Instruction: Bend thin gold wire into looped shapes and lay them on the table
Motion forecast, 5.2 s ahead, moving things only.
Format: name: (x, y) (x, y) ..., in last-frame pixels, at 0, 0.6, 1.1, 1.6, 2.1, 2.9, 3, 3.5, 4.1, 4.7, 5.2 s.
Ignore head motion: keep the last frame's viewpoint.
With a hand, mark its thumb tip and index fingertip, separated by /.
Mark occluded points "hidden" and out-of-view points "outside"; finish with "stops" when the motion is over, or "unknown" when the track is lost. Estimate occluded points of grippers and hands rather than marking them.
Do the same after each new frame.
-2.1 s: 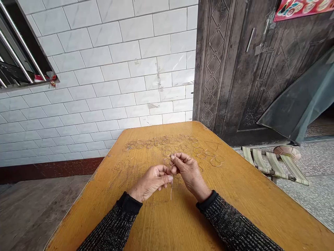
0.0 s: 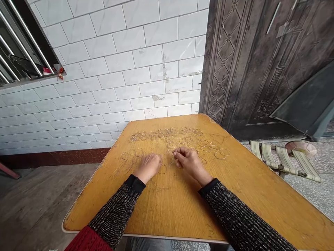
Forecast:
thin curled gold wire: (162, 169) (162, 169) (162, 169) (162, 169) (158, 164) (167, 155) (167, 155) (167, 155) (167, 153) (161, 159) (163, 164)
left hand: (161, 163)/(163, 166) (158, 166)/(160, 169) (158, 157)/(159, 160) (161, 165)/(161, 167) (157, 161)/(159, 164) (166, 155)/(166, 155) (166, 154)/(166, 155) (165, 156)/(164, 155) (163, 154)/(163, 152) (151, 145)/(150, 146) (154, 145)/(152, 147)
right hand: (174, 153)/(174, 158) (175, 158)/(174, 160) (170, 166)/(171, 170) (169, 166)/(171, 169) (172, 161)/(173, 161) (169, 152)/(170, 157) (168, 153)/(169, 158) (168, 153)/(168, 158) (170, 151)/(173, 156) (164, 160)/(169, 160) (167, 163)/(166, 162)

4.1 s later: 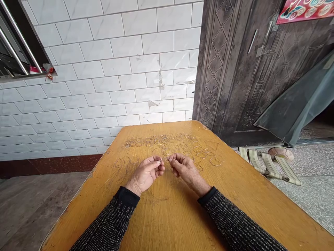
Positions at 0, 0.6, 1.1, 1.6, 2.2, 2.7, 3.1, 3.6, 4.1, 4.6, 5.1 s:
thin curled gold wire: (165, 161) (158, 168) (161, 172) (161, 172) (163, 167) (161, 171) (162, 170) (166, 161) (164, 162) (162, 161) (161, 162)
left hand: (161, 162)/(160, 160) (148, 152)/(147, 153) (151, 152)/(149, 154) (153, 153)/(150, 154) (157, 156)/(155, 156) (154, 153)/(155, 150) (158, 156)/(158, 155) (157, 156)/(157, 155) (164, 163)/(164, 157) (160, 163)/(162, 163) (158, 161)/(160, 161)
right hand: (168, 159)/(171, 164) (162, 168)/(166, 169) (164, 171)/(163, 170) (166, 172)/(166, 176) (166, 170)/(163, 168) (164, 171)/(161, 173) (164, 171)/(164, 172) (169, 162)/(165, 162) (169, 163)/(165, 163) (168, 165)/(165, 163) (166, 166)/(163, 166)

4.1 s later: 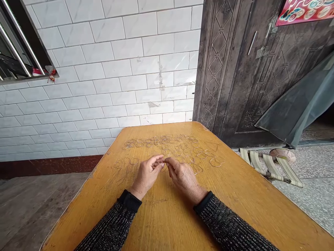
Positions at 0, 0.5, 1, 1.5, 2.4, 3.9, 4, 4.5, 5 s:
left hand: (164, 164)/(164, 158) (160, 164)/(162, 164) (158, 162)/(160, 162) (157, 162)/(158, 161) (157, 157)/(161, 159) (150, 153)/(153, 152) (157, 158)/(158, 156) (163, 160)/(164, 157) (160, 158)/(160, 159)
right hand: (168, 164)/(165, 164) (167, 166)/(165, 164) (166, 166)/(162, 167) (165, 166)/(166, 174) (167, 160)/(169, 168) (171, 156)/(168, 161) (170, 156)/(167, 161) (167, 158)/(166, 166) (162, 164)/(162, 172)

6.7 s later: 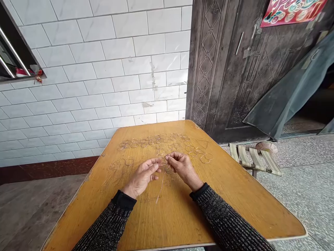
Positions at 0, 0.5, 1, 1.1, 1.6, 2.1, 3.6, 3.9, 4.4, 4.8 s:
thin curled gold wire: (162, 174) (162, 179) (162, 179) (159, 178) (158, 171) (159, 166) (159, 162) (160, 163) (154, 167) (152, 171)
left hand: (159, 167)/(162, 162) (160, 168)/(158, 169) (162, 170)/(161, 173) (162, 171)/(160, 173) (159, 169)/(157, 171) (155, 165)/(153, 163) (152, 164)/(152, 158) (161, 169)/(162, 174) (156, 164)/(156, 168) (154, 163)/(154, 168)
right hand: (165, 157)/(167, 162) (164, 158)/(166, 163) (163, 159)/(165, 163) (163, 159)/(165, 164) (162, 162)/(163, 168) (162, 161)/(165, 169) (163, 160)/(168, 169) (164, 157)/(169, 166) (157, 168)/(159, 179) (153, 174)/(158, 183)

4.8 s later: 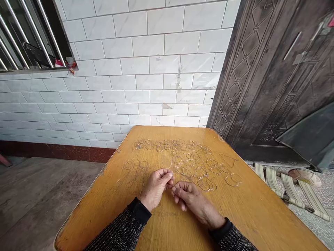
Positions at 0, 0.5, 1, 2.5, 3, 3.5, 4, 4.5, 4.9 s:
thin curled gold wire: (172, 183) (156, 185) (140, 180) (144, 174) stops
left hand: (173, 172)/(172, 177) (197, 218)/(198, 224) (195, 216)/(199, 222) (201, 223)/(199, 228) (198, 214)/(197, 221) (201, 219)/(200, 224) (201, 220)/(200, 225) (192, 195)/(190, 204) (182, 180)/(181, 182)
right hand: (172, 186)/(176, 197) (158, 180)/(163, 189) (142, 174)/(144, 184) (188, 182)/(188, 187) (193, 175)/(194, 181) (197, 173)/(195, 176) (196, 176)/(196, 179) (196, 171)/(196, 175) (185, 177)/(185, 183)

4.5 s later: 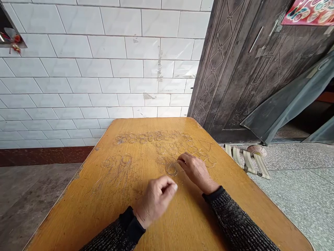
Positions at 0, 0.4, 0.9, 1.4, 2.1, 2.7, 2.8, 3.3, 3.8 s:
gold wire loop: (173, 167) (166, 175) (166, 171) (167, 174) (170, 184) (165, 183) (163, 182) (160, 179) (162, 183)
curved gold wire piece: hidden hidden hidden (168, 173) (172, 172) (184, 168) (185, 168) (184, 167) (182, 162)
left hand: (175, 185)/(173, 193) (166, 171)/(165, 173) (163, 169)/(162, 169) (165, 171)/(164, 172) (171, 180)/(168, 184) (166, 178)/(164, 184) (165, 176)/(163, 182) (162, 173)/(160, 178) (164, 176)/(161, 181)
right hand: (179, 160)/(179, 164) (168, 168)/(168, 174) (169, 166)/(171, 174) (167, 167)/(171, 176) (171, 170)/(167, 167) (181, 156)/(182, 163) (183, 153)/(184, 161) (185, 154)/(184, 159) (188, 155)/(185, 152)

